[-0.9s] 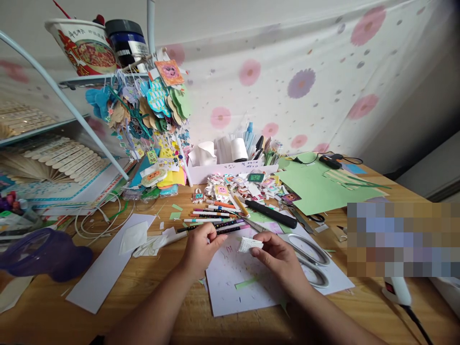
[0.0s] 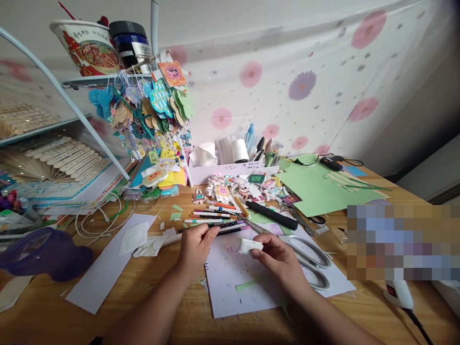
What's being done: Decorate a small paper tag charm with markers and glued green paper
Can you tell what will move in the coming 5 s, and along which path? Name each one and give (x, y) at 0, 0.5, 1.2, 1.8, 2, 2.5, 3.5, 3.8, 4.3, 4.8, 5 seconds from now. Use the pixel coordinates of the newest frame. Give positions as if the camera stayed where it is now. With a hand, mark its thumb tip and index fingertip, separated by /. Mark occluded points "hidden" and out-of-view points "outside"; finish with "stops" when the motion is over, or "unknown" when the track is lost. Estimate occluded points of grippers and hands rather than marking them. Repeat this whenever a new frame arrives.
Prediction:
small white folded paper tag: (250, 246) (246, 245) (241, 251) (210, 220) (195, 212) (199, 218) (193, 214) (189, 215) (177, 209) (187, 210) (189, 210)
left hand: (216, 226)/(207, 245) (244, 257)/(241, 239) (239, 254)/(239, 252) (211, 225)/(209, 224) (198, 214)/(193, 213) (200, 217)/(198, 215) (189, 213)/(188, 214) (187, 213)/(189, 216) (176, 208)/(174, 210) (189, 209)/(181, 212) (193, 210)/(185, 212)

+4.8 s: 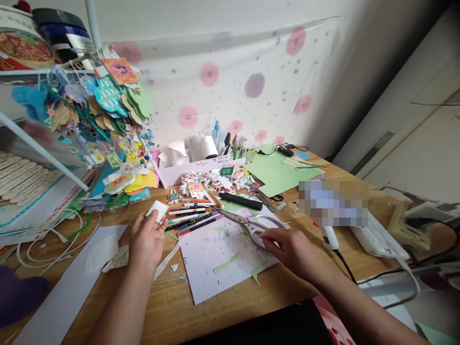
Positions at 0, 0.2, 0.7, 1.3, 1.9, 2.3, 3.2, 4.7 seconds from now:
small white folded paper tag: (157, 211) (159, 210) (163, 212) (163, 213) (168, 214) (172, 214) (176, 215) (200, 230)
light green paper strip: (231, 206) (231, 206) (231, 206) (231, 206) (231, 206) (231, 206) (231, 206) (211, 220)
large silver scissors: (249, 226) (250, 223) (245, 222) (235, 220) stops
left hand: (159, 209)/(152, 214) (163, 210)/(156, 213) (164, 211)/(160, 212) (165, 211)/(161, 213) (171, 212)/(167, 213) (178, 215)/(174, 212) (182, 216)/(179, 213) (202, 233)/(200, 231)
right hand: (263, 240)/(259, 244) (262, 233)/(263, 243) (254, 230)/(249, 234) (231, 219)/(226, 223) (220, 231)/(224, 236) (239, 208)/(235, 210) (254, 210)/(247, 202) (217, 220)/(214, 216)

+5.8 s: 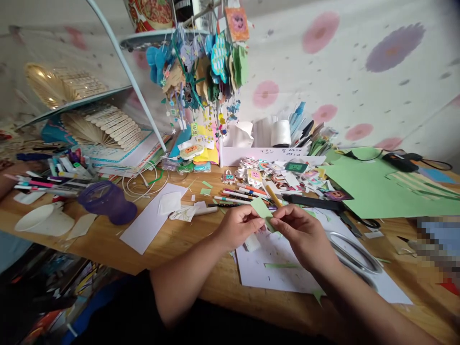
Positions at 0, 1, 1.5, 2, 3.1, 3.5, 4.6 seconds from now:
light green paper strip: (262, 211) (255, 210) (250, 202) (244, 197) (242, 198) (246, 204) (243, 205)
large silver scissors: (338, 249) (333, 248) (308, 254) (290, 260) (279, 253) (276, 252) (313, 236)
left hand: (266, 220)/(263, 224) (255, 214)/(249, 221) (251, 205)/(248, 213) (245, 200)/(241, 207) (245, 203)/(242, 208) (249, 209)/(245, 215) (248, 207)/(243, 212)
right hand: (268, 220)/(272, 221) (351, 266)/(344, 247) (310, 275)/(296, 245) (302, 283)/(277, 257) (277, 271)/(266, 261) (276, 268)/(263, 251) (311, 249)/(313, 233)

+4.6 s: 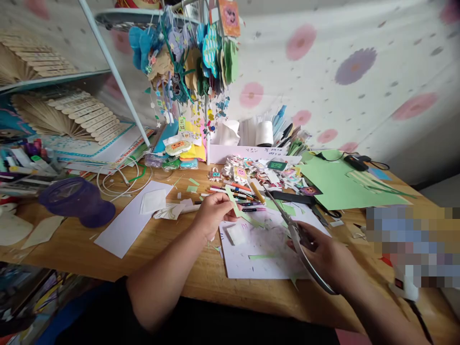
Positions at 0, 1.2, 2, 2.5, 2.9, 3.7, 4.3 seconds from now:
small white folded paper tag: (236, 234) (236, 234) (247, 224) (246, 211) (245, 210) (244, 208) (242, 212)
light green paper strip: (232, 201) (258, 224) (272, 200) (275, 207) (272, 212) (264, 213) (265, 216)
large silver scissors: (293, 228) (328, 236) stops
left hand: (238, 203)/(232, 208) (245, 213)/(250, 216) (250, 229)/(249, 220) (248, 200)/(249, 205) (251, 210)/(246, 206) (250, 210)/(248, 204) (250, 213)/(252, 209)
right hand: (292, 240)/(293, 225) (254, 217)/(250, 210) (276, 205)/(271, 191) (277, 205)/(272, 195) (275, 210)/(270, 200) (268, 218)/(265, 208) (267, 215)/(263, 205)

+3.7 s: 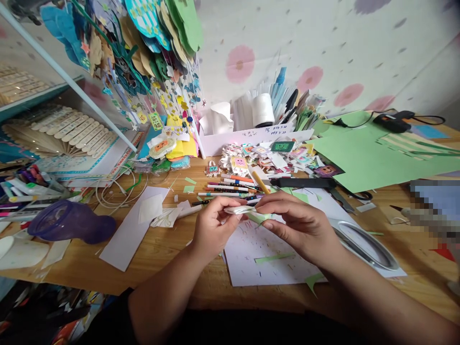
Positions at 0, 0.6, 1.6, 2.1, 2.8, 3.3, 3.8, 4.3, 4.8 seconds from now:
small white folded paper tag: (239, 210) (237, 214) (232, 203) (235, 207) (234, 209) (232, 214) (227, 212) (240, 215) (237, 213)
light green paper strip: (259, 217) (261, 220) (246, 193) (255, 223) (253, 220) (271, 223) (260, 226) (272, 241) (266, 235)
white hot glue gun: (440, 228) (440, 228) outside (395, 280) (320, 235) (324, 248) (329, 255) (335, 217) (356, 228)
left hand: (242, 214)/(240, 207) (244, 217)/(247, 211) (247, 207)/(238, 202) (243, 210)/(237, 206) (244, 216)/(242, 207) (241, 219)/(243, 211) (240, 218)/(239, 214) (243, 222)/(246, 211) (247, 223)/(242, 215)
right hand: (264, 223)/(258, 213) (262, 220)/(255, 209) (447, 255)/outside (343, 284)/(330, 257) (298, 248)/(301, 256) (299, 253)/(287, 249) (301, 265)/(304, 257) (297, 229)/(294, 221) (277, 239)/(283, 223)

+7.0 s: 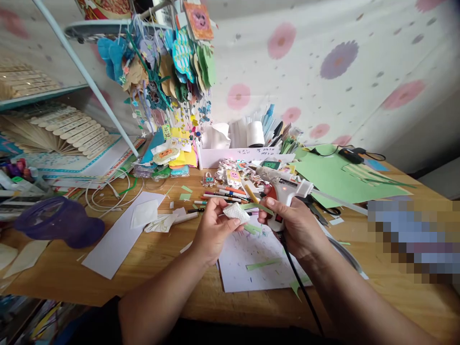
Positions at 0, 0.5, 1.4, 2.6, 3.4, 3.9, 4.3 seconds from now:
small white folded paper tag: (236, 213) (237, 214) (236, 214) (243, 222) stops
light green paper strip: (260, 208) (260, 219) (252, 205) (256, 215) (250, 212) stops
white hot glue gun: (283, 189) (280, 189) (282, 192) (285, 195) (290, 207) (291, 202) (289, 202)
left hand: (243, 219)/(226, 208) (244, 218)/(241, 209) (241, 215)/(239, 211) (248, 225)/(246, 219) stops
right hand: (264, 196)/(266, 200) (257, 207)/(259, 202) (265, 199)/(264, 204) (263, 215)/(263, 209) (257, 216)/(264, 214) (256, 213)/(264, 209) (258, 215)/(264, 208)

